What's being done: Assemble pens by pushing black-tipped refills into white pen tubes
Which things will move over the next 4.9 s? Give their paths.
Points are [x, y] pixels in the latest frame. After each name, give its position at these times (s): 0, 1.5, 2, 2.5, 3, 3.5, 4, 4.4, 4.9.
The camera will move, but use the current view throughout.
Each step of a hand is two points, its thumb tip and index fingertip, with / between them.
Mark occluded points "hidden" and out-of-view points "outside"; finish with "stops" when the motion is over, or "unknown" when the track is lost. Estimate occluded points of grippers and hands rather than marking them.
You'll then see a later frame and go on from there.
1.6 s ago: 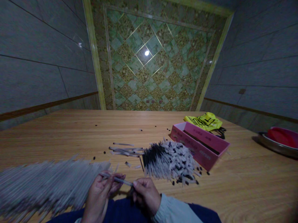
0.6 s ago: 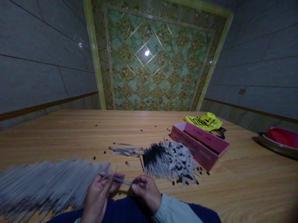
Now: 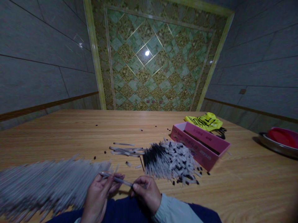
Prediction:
translucent white pen tube: [116, 179] [112, 178] [104, 182] hidden hidden hidden hidden hidden hidden
thin black-tipped refill: hidden [131, 185] [149, 178] hidden hidden hidden hidden hidden hidden
left hand: [116, 175]/[112, 176] [111, 174]/[110, 174] [103, 172]/[101, 169] [106, 178]/[104, 164] [106, 174]/[104, 161] [94, 175]/[98, 166] [102, 175]/[104, 168] [125, 183]/[129, 173] [128, 182]/[128, 170]
right hand: [133, 184]/[134, 189] [134, 183]/[133, 188] [153, 176]/[152, 181] [161, 161]/[164, 155] [159, 160]/[160, 155] [157, 162]/[156, 157] [169, 148]/[169, 149] [178, 145]/[175, 143] [146, 155]/[144, 155]

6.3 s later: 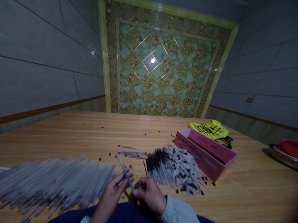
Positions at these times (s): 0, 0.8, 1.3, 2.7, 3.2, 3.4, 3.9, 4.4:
translucent white pen tube: [125, 173] [129, 184] [122, 185] [121, 181] stops
left hand: [128, 179]/[131, 171] [124, 190]/[131, 182] [119, 189]/[126, 187] [121, 174]/[118, 175] stops
right hand: [132, 192]/[135, 190] [139, 178]/[140, 186] [143, 175]/[144, 177] [133, 187]/[133, 194] [130, 189]/[135, 193] [134, 184]/[134, 193] [131, 187]/[133, 198] [129, 194]/[134, 191]

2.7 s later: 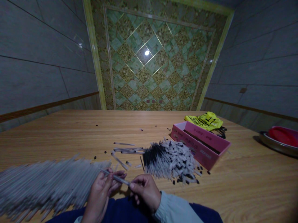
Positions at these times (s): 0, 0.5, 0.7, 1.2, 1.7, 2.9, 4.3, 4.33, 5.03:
thin black-tipped refill: hidden hidden hidden hidden hidden [129, 184] [143, 158] [144, 157] hidden
right hand: [129, 183]/[131, 190] [127, 185]/[132, 188] [130, 180]/[131, 189] [128, 183]/[130, 193] [126, 190]/[131, 186] [131, 187]/[132, 188] [149, 166]/[148, 171] [151, 164]/[150, 169] [164, 148]/[166, 151]

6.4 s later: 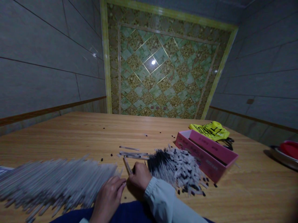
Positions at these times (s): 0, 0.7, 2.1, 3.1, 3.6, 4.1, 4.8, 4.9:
translucent white pen tube: [129, 168] [120, 180] [121, 181] [122, 183] [126, 190] [126, 193] [124, 181] [123, 181]
left hand: [126, 184]/[129, 183] [122, 176]/[122, 174] [125, 180]/[123, 179] [128, 182]/[124, 180] [129, 185]/[131, 182] [129, 189]/[132, 182] [127, 181]/[124, 179] [127, 180]/[124, 179]
right hand: [134, 175]/[135, 172] [148, 171]/[150, 170] [131, 194]/[130, 214] [128, 201]/[131, 214] [143, 177]/[142, 183] [144, 177]/[144, 181] [139, 184]/[139, 195] [137, 188]/[138, 194]

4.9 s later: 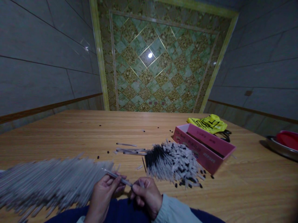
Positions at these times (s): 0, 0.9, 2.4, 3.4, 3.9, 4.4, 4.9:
translucent white pen tube: [119, 178] [119, 179] [113, 166] [120, 164] [111, 163] [87, 167] hidden
thin black-tipped refill: hidden hidden hidden hidden [127, 173] [123, 160] hidden
left hand: [123, 177]/[120, 175] [124, 177]/[120, 176] [121, 163]/[119, 163] [121, 162]/[121, 161] [111, 159]/[110, 155] [90, 164]/[88, 165] [106, 164]/[105, 161]
right hand: [133, 184]/[135, 190] [132, 186]/[135, 187] [132, 162]/[132, 169] [130, 170]/[132, 170] [133, 175]/[130, 174] [132, 171]/[131, 175] [157, 161]/[158, 161]

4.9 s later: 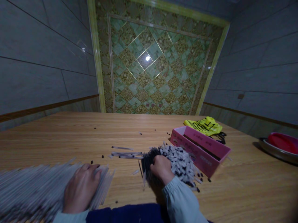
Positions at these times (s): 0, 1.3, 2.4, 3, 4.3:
small bunch of white pens: [127, 155] [123, 155] [119, 159] [124, 186] [125, 178]
white pen with black tip: hidden hidden hidden [140, 154] [133, 148]
left hand: [100, 170]/[99, 166] [124, 183]/[128, 181] [121, 184]/[127, 179] [115, 174]/[118, 168] [122, 174]/[125, 174]
right hand: [154, 164]/[155, 165] [130, 161]/[128, 154] [123, 159]/[119, 157] [130, 182]/[118, 177] [141, 146]/[142, 143]

